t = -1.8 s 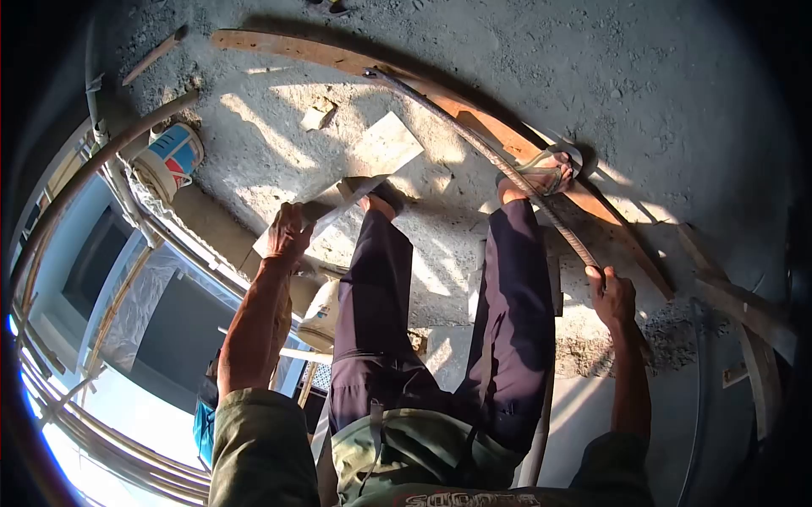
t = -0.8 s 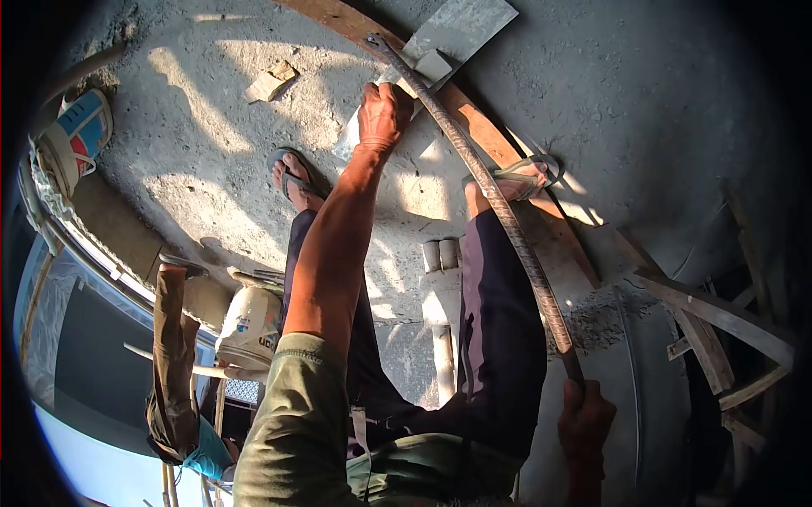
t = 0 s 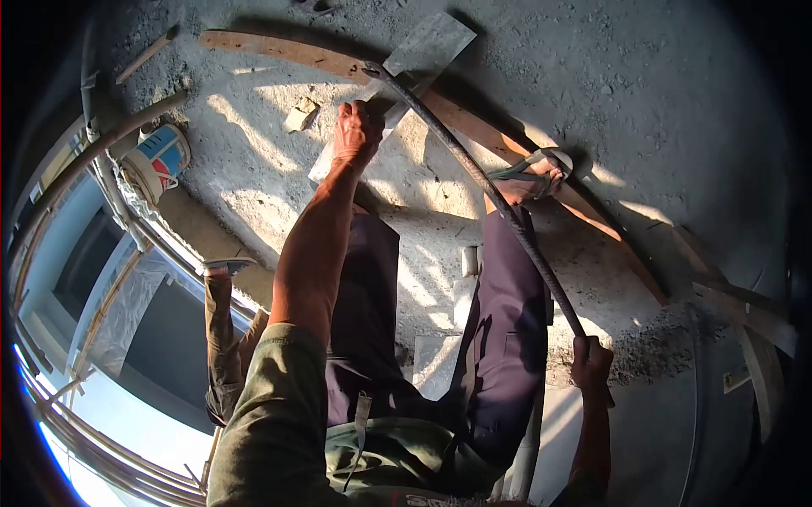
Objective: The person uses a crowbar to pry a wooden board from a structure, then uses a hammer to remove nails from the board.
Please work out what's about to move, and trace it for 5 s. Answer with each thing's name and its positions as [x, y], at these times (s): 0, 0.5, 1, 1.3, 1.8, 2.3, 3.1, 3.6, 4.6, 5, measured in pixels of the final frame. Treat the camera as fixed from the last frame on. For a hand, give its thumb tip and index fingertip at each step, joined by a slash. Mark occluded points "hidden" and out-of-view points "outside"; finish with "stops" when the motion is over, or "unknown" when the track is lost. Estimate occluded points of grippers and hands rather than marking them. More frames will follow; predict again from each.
rebar crowbar: [499, 199] [586, 242] [415, 170] [393, 165] [366, 160] [425, 153] [456, 167] [462, 128] [554, 208] [566, 243]
long plastering float with wooden handle: [393, 89] [241, 132] [265, 193] [281, 182] [343, 97] [359, 79] [365, 78] [364, 75] [268, 95] [217, 254]
left hand: [378, 111]/[362, 105] [235, 168]/[222, 166] [259, 220]/[248, 214] [274, 208]/[264, 203] [339, 123]/[330, 117] [349, 104]/[342, 100] [357, 99]/[349, 100] [342, 89]/[332, 86] [259, 128]/[260, 123] [214, 263]/[201, 264]
right hand: [578, 335]/[583, 341] [606, 389]/[608, 392] [503, 346]/[520, 362] [467, 334]/[494, 355] [417, 358]/[439, 377] [506, 294]/[528, 313] [526, 277]/[549, 296] [551, 223]/[571, 221] [581, 350]/[585, 360] [566, 346]/[569, 362]

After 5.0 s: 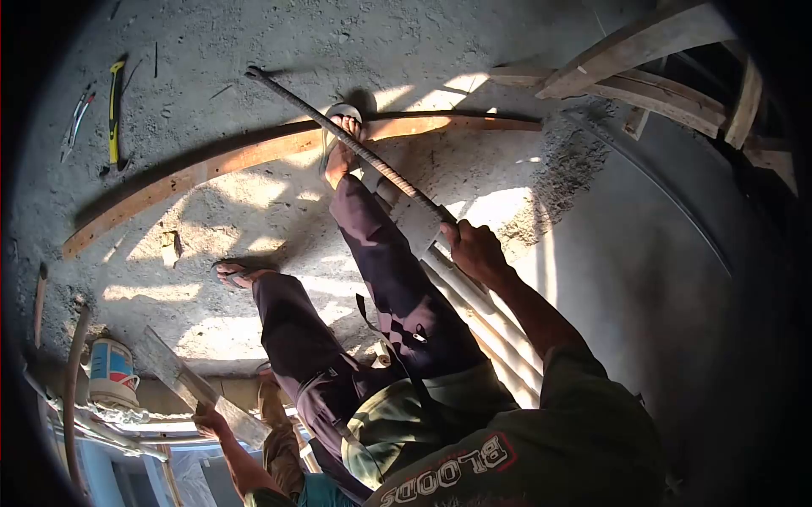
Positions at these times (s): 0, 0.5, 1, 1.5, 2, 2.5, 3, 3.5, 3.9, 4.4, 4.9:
rebar crowbar: [381, 166] [416, 191] [477, 320] [509, 295] [558, 211] [567, 203] [574, 202] [501, 180] [456, 149] [491, 162] [526, 177]
long plastering float with wooden handle: [203, 390] [276, 425] [218, 411] [147, 423] [75, 308] hidden hidden outside [495, 61] [480, 107] [505, 149]
left hand: [206, 397]/[201, 407] [291, 432]/[279, 442] [226, 423]/[216, 432] [156, 431]/[137, 439] [92, 384]/[45, 380] unknown
right hand: [446, 225]/[464, 232] [478, 258]/[489, 272] [486, 353]/[485, 377] [507, 313]/[500, 329] [554, 216]/[554, 223] [566, 204]/[566, 208] [573, 201]/[574, 204] [503, 187]/[483, 189] [446, 158]/[427, 160] [475, 181]/[458, 182] [521, 206]/[514, 209]

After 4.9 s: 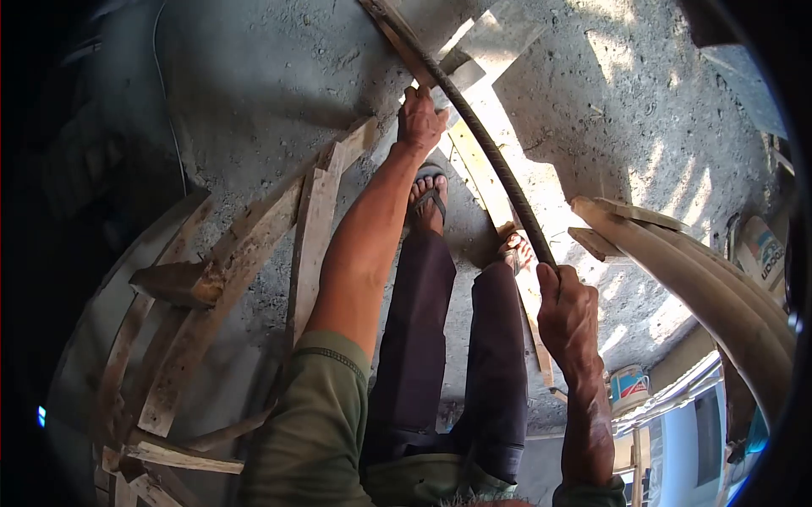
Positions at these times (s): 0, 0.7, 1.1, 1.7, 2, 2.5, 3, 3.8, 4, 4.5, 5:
rebar crowbar: [488, 146] [487, 133] [494, 144] [540, 265] [531, 428] [479, 460] [465, 459] [456, 456] [462, 466] [498, 474] [503, 453]
long plastering float with wooden handle: [454, 76] [427, 37] [417, 62] [418, 101] [398, 105] [391, 300] [420, 454] [497, 474] [524, 483] [615, 416] [668, 398]
left hand: [448, 109]/[429, 89] [426, 63]/[409, 42] [428, 55]/[407, 35] [435, 85]/[400, 65] [391, 120]/[329, 97] [370, 344]/[310, 308] [405, 472]/[382, 478] [478, 492]/[483, 499] [505, 499]/[516, 506] [613, 429]/[635, 420] [665, 408]/[683, 403]
right hand: [549, 265]/[554, 282] [549, 252]/[559, 270] [536, 232]/[542, 238] [552, 429]/[551, 439] outside [464, 485]/[449, 490] [454, 476]/[439, 476] [437, 471]/[425, 474] [446, 474]/[437, 482] [475, 491]/[471, 499] [488, 465]/[480, 467]

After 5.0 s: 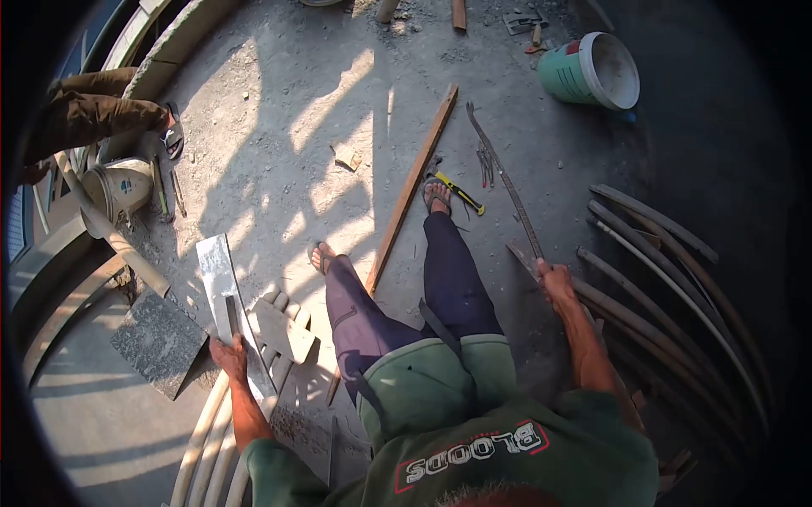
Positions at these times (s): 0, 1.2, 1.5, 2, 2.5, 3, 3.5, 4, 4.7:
rebar crowbar: [523, 218] [436, 183] [429, 172] [440, 156] [443, 155] [438, 173] [414, 204] [404, 206] [433, 206]
long plastering float with wooden handle: [232, 317] [194, 283] [172, 279] [181, 272] [177, 280] [170, 265] [146, 227] [220, 136] [396, 144]
left hand: [237, 332]/[218, 333] [193, 301]/[179, 304] [176, 296]/[163, 298] [180, 286]/[166, 287] [176, 293]/[161, 289] [166, 281]/[154, 275] [137, 240]/[123, 237] [204, 160]/[193, 150] [383, 139]/[390, 131]
right hand: [539, 258]/[541, 275] [441, 213]/[435, 230] [432, 193]/[427, 210] [445, 167]/[440, 183] [450, 167]/[446, 185] [437, 197]/[436, 221] [395, 250]/[392, 262] [389, 253]/[394, 254] [426, 264]/[422, 273]

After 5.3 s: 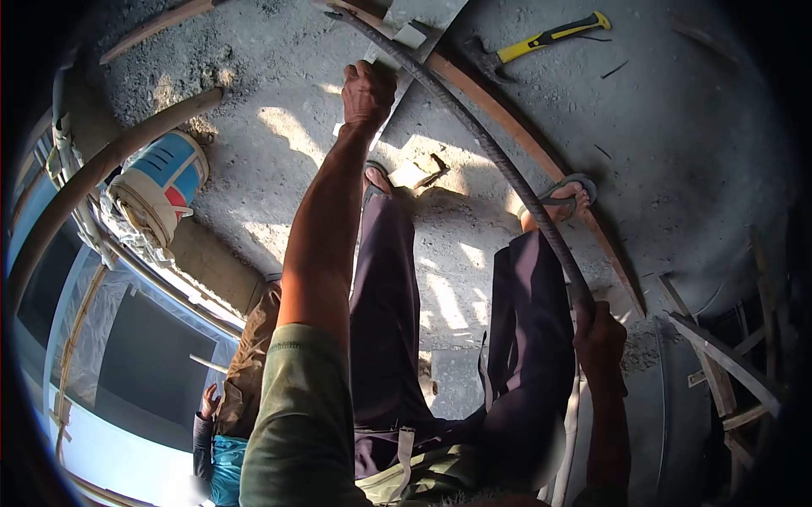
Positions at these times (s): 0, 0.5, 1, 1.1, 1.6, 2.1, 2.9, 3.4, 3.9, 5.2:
rebar crowbar: [507, 167] [529, 190] [662, 277] [671, 290] [682, 332] [739, 212] outside hidden outside outside
long plastering float with wooden handle: [406, 46] [350, 57] [206, 152] [206, 155] [255, 307] [333, 271] [394, 126] [388, 57] outside outside
long wooden board with nails: [527, 137] [527, 137] [527, 137] [527, 137] [527, 137] [527, 137] [527, 137] [527, 137] [527, 137] [455, 175]
left hand: [391, 73]/[380, 74] [369, 81]/[358, 79] [226, 155]/[210, 170] [231, 173]/[216, 180] [276, 353]/[262, 357] [318, 323]/[305, 326] [382, 110]/[365, 128] outside [456, 67]/[441, 107] [451, 181]/[442, 181]
right hand: [580, 298]/[592, 305] [597, 335]/[601, 338] [628, 373]/[623, 384] [634, 375]/[626, 389] [636, 406]/[631, 414] [718, 351]/[709, 362] [681, 54]/[686, 60] [699, 60]/[694, 61] [655, 66]/[652, 56] unknown

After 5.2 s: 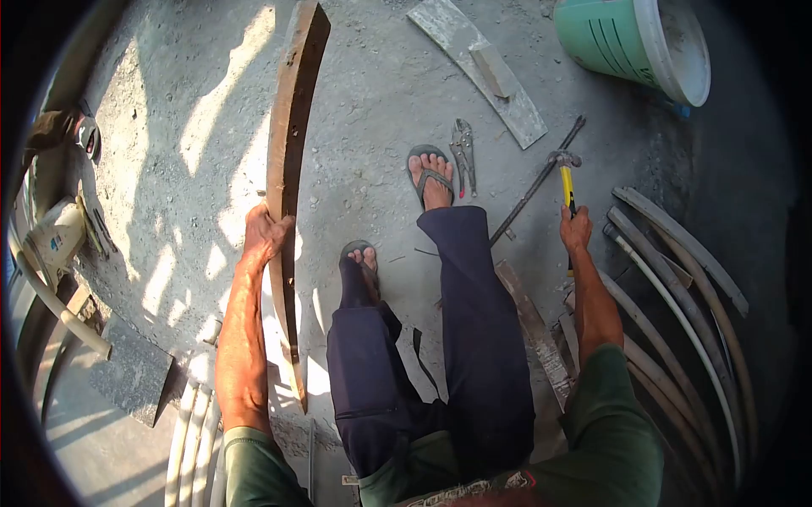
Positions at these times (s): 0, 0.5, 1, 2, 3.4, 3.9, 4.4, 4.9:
long plastering float with wooden handle: [485, 71] [483, 73] [348, 81] [322, 94] stops
long wooden board with nails: [282, 209] [295, 234] [297, 218] [296, 181] [303, 181] [305, 178] [303, 177] [307, 184]
yellow and black claw hammer: [568, 203] [541, 209] [541, 209] [549, 165] [374, 73] [388, 52] [388, 48] [406, 44]
left hand: [289, 217]/[281, 209] [310, 197]/[286, 188] [302, 188]/[277, 180] [304, 180]/[288, 182] [304, 181]/[290, 184] [303, 180]/[293, 180] [302, 182]/[290, 184] [309, 181]/[287, 181]
right hand: [564, 206]/[575, 211] [493, 80]/[514, 70] [347, 86]/[349, 69] [536, 175]/[548, 176] [354, 55]/[357, 38] [352, 61]/[357, 54] [333, 49]/[343, 35] [381, 31]/[374, 45]

